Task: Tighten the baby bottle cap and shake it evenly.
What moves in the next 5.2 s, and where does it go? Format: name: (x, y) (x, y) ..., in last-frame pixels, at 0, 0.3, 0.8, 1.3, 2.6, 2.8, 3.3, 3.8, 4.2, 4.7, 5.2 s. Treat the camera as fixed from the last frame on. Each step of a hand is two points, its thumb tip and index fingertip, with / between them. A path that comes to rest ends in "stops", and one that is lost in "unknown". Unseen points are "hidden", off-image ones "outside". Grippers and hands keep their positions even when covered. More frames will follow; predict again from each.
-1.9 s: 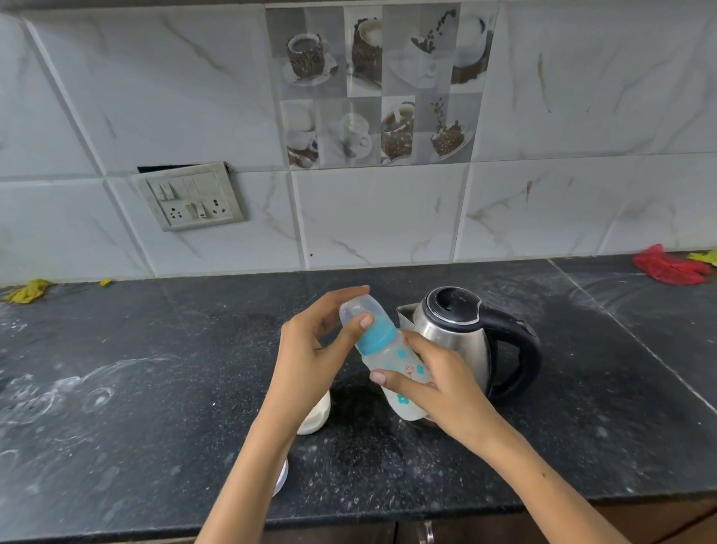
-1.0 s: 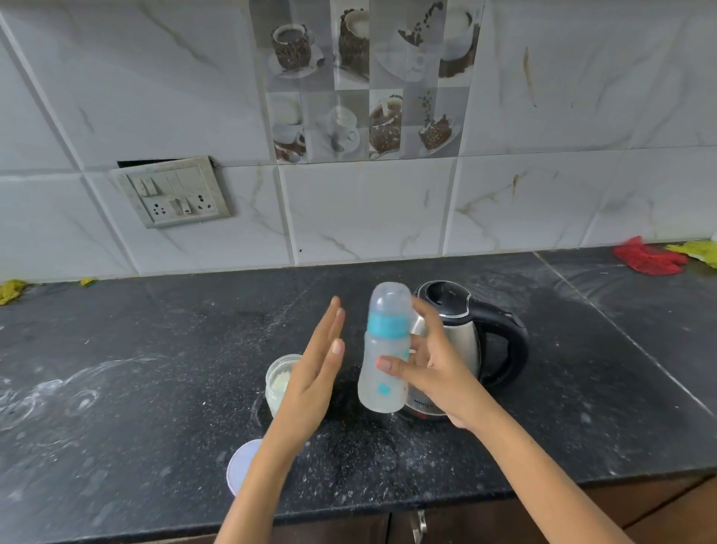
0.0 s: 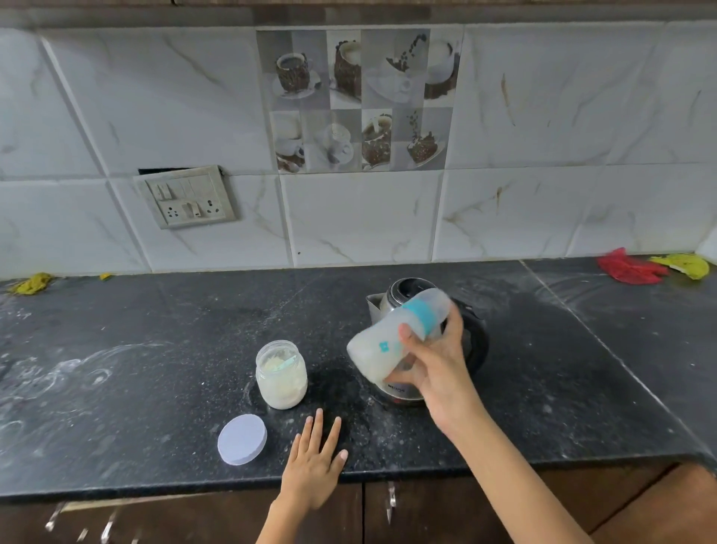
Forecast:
baby bottle with blue collar: (398, 334) (400, 346) (353, 393) (410, 351) (374, 376) (392, 360) (356, 410) (401, 358) (363, 388) (396, 393) (395, 387)
left hand: (341, 448)/(330, 409) (346, 451)/(335, 408) (341, 447)/(334, 413) (348, 445)/(336, 412) (355, 438)/(325, 411) (348, 440)/(330, 407) (356, 445)/(324, 419) (353, 436)/(329, 409) (361, 446)/(331, 416) (350, 448)/(334, 407) (353, 448)/(334, 408)
right hand: (391, 342)/(418, 298) (396, 353)/(422, 309) (359, 387)/(389, 336) (401, 351)/(433, 321) (365, 380)/(394, 334) (384, 362)/(411, 326) (350, 401)/(378, 345) (384, 366)/(414, 330) (360, 389)/(387, 340) (399, 364)/(387, 361) (395, 373)/(383, 365)

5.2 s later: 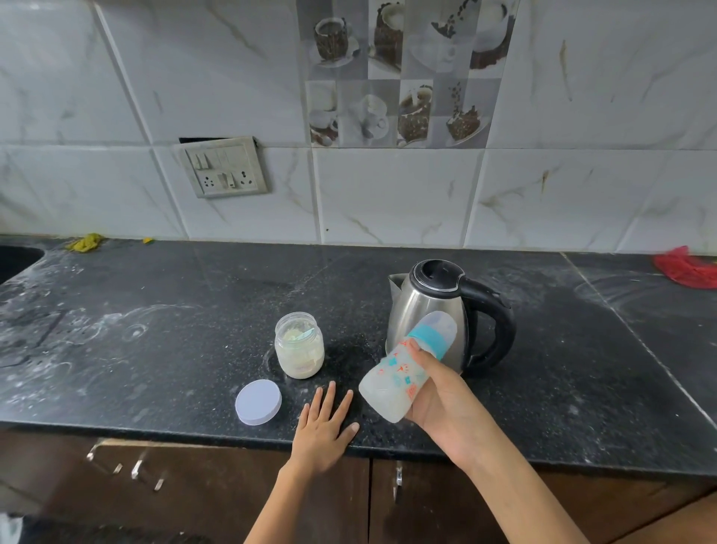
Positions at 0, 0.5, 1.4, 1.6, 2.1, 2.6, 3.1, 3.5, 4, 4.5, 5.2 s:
baby bottle with blue collar: (407, 367) (414, 353) (430, 340) (423, 344) (365, 382) (391, 344) (403, 345) (404, 341) (382, 372) (371, 385) (382, 383)
right hand: (407, 353)/(397, 344) (405, 351)/(441, 316) (445, 330)/(399, 332) (424, 333)/(417, 317) (359, 384)/(402, 328) (367, 359)/(413, 317) (396, 346)/(435, 309) (394, 345)/(440, 306) (391, 356)/(428, 312) (371, 380)/(409, 320) (393, 362)/(425, 320)

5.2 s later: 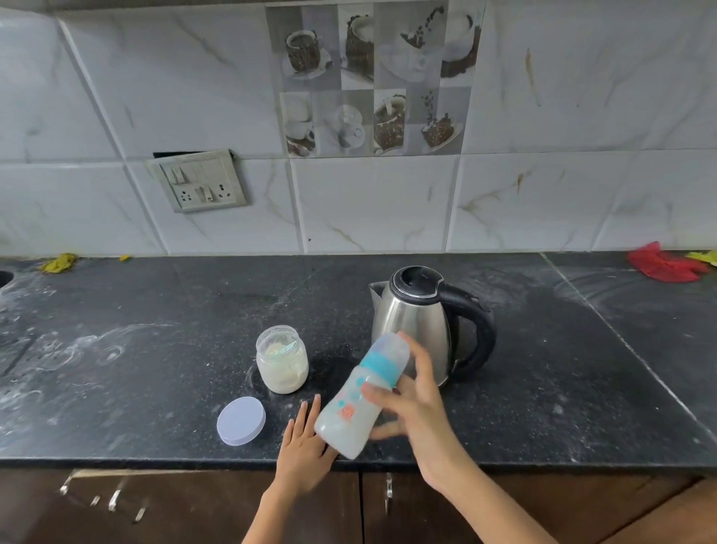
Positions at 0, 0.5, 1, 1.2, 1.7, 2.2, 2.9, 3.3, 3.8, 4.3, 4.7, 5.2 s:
baby bottle with blue collar: (363, 395) (383, 406) (388, 368) (361, 398) (365, 383) (376, 374) (389, 352) (357, 385) (349, 409) (386, 367) (397, 346) (340, 404)
right hand: (372, 373)/(404, 328) (362, 381)/(364, 378) (380, 375)/(409, 330) (367, 388)/(409, 329) (364, 385)/(396, 334) (379, 364)/(409, 320) (379, 356)/(407, 324) (355, 382)/(386, 331) (342, 413)/(358, 369) (380, 372)/(410, 319) (383, 349)/(416, 312) (338, 398)/(372, 335)

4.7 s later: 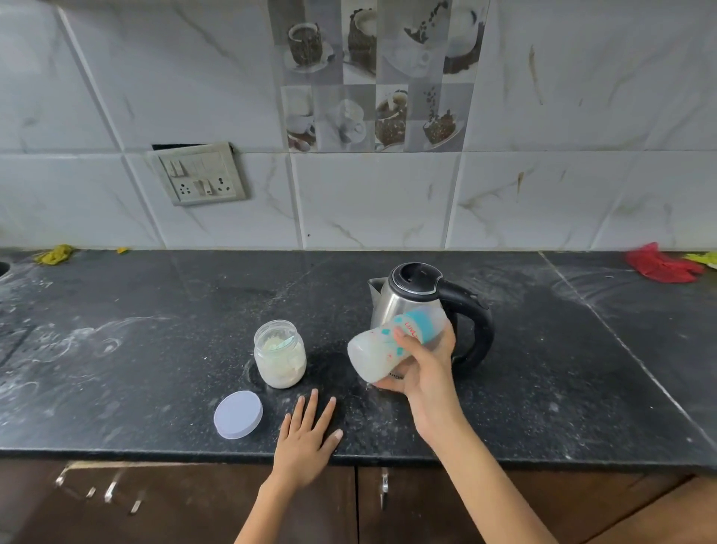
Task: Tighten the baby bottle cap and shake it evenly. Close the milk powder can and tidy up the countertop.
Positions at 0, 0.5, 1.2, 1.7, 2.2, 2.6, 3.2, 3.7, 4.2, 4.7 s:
baby bottle with blue collar: (395, 342) (338, 399) (334, 410) (379, 363) (362, 379) (378, 392) (368, 393) stops
round lavender jar lid: (237, 414) (237, 414) (237, 414) (237, 414) (237, 414) (237, 414) (237, 414) (238, 407) (261, 351) (269, 331)
clear jar of milk powder: (279, 354) (279, 354) (279, 354) (279, 354) (279, 354) (279, 354) (279, 354) (279, 354) (279, 354) (280, 369)
left hand: (344, 426)/(332, 391) (344, 433)/(324, 394) (342, 426)/(332, 397) (343, 434)/(332, 392) (345, 432)/(333, 398) (336, 431)/(330, 388) (323, 427)/(313, 393) (259, 423)/(227, 391) (274, 378)/(250, 328) (285, 363)/(264, 329)
right hand: (382, 345)/(415, 308) (337, 392)/(371, 330) (324, 411)/(357, 348) (379, 353)/(413, 320) (359, 376)/(391, 329) (359, 409)/(388, 358) (364, 433)/(378, 410) (290, 425)/(292, 416) (245, 376)/(275, 346) (263, 348)/(274, 310)

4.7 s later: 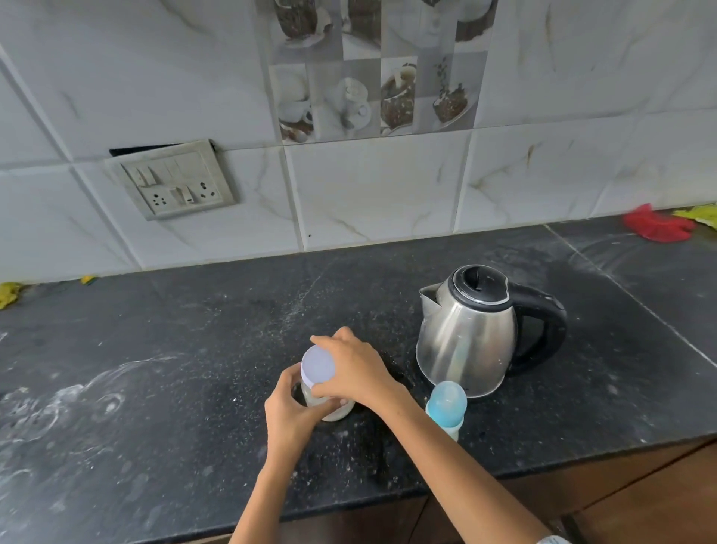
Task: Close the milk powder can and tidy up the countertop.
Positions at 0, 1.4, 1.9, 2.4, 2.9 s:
left hand: (348, 400)/(312, 364) (342, 395)/(316, 362) (339, 395)/(312, 365) (351, 398)/(310, 368) (351, 385)/(312, 348)
right hand: (318, 386)/(316, 338) (305, 379)/(322, 355) (303, 394)/(304, 351) (348, 378)/(358, 339) (440, 422)/(425, 380)

